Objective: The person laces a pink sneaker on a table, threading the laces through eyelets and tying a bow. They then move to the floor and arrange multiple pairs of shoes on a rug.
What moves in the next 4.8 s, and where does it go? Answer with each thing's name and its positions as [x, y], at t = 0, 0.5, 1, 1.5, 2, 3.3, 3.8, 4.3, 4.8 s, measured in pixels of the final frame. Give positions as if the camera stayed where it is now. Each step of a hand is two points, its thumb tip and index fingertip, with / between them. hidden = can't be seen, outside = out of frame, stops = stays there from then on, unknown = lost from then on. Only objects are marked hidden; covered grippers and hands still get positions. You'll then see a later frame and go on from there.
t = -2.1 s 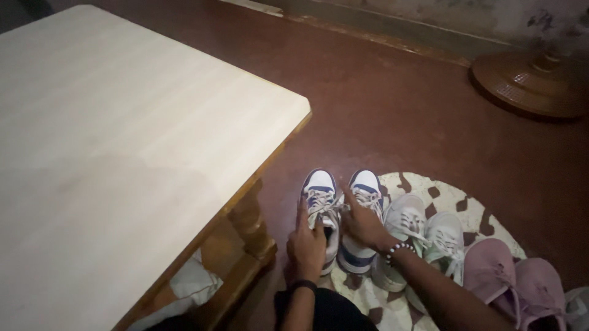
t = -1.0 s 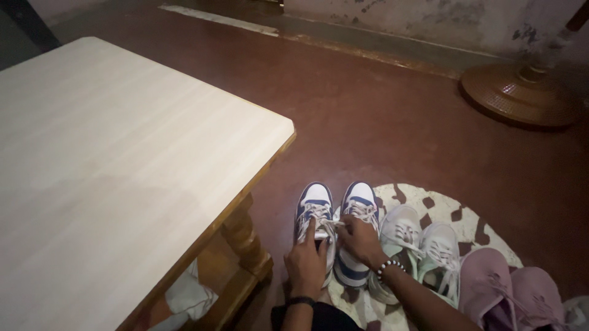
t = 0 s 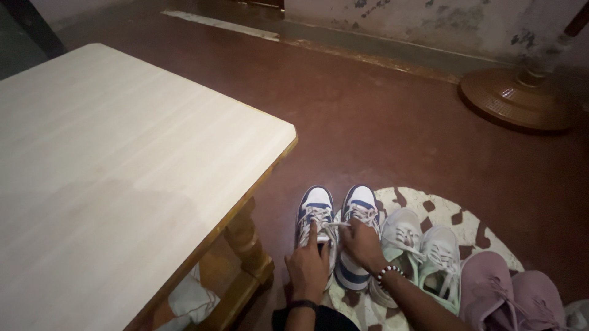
white and navy sneaker: [316, 233] [317, 231] [313, 229] [305, 233] stops
white and navy sneaker: [357, 235] [357, 233] [350, 231] [347, 234] [348, 234] [339, 237] stops
left hand: [328, 245]/[313, 220] [329, 243]/[312, 219] [323, 240]/[305, 222] [347, 255]/[343, 236] [344, 255]/[343, 236] [331, 258]/[335, 235] stops
right hand: [341, 226]/[345, 231] [344, 238]/[350, 222] [345, 249]/[354, 228] [348, 254]/[364, 225] [348, 254]/[357, 234] [348, 245]/[350, 229] [351, 242]/[348, 227] [354, 244]/[349, 233] [354, 246]/[351, 235]

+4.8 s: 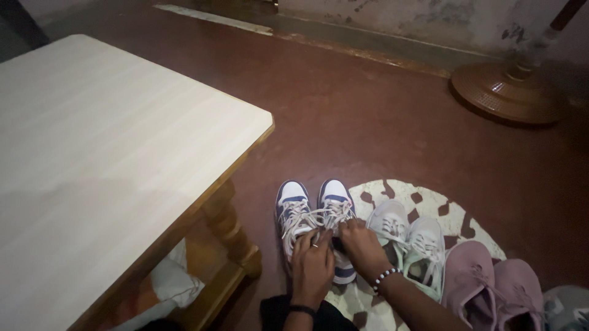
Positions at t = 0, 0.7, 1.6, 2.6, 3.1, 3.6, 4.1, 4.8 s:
left hand: [329, 250]/[329, 230] [332, 250]/[330, 230] [329, 248]/[328, 233] [374, 275]/[378, 260] [371, 287]/[379, 268] [375, 301]/[376, 284] [381, 301]/[383, 259] [384, 307]/[384, 254]
right hand: [350, 240]/[346, 229] [352, 239]/[348, 228] [362, 269]/[344, 243] [411, 270]/[413, 258] [382, 259]/[372, 250] [380, 261]/[380, 259] [388, 267]/[381, 255] [413, 265]/[430, 243]

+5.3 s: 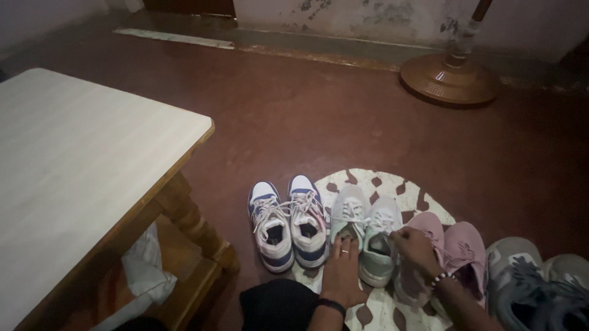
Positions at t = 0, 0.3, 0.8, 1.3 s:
right hand: [393, 236]/[396, 238] [405, 236]/[404, 234] [400, 241]/[401, 228] [397, 246]/[394, 221]

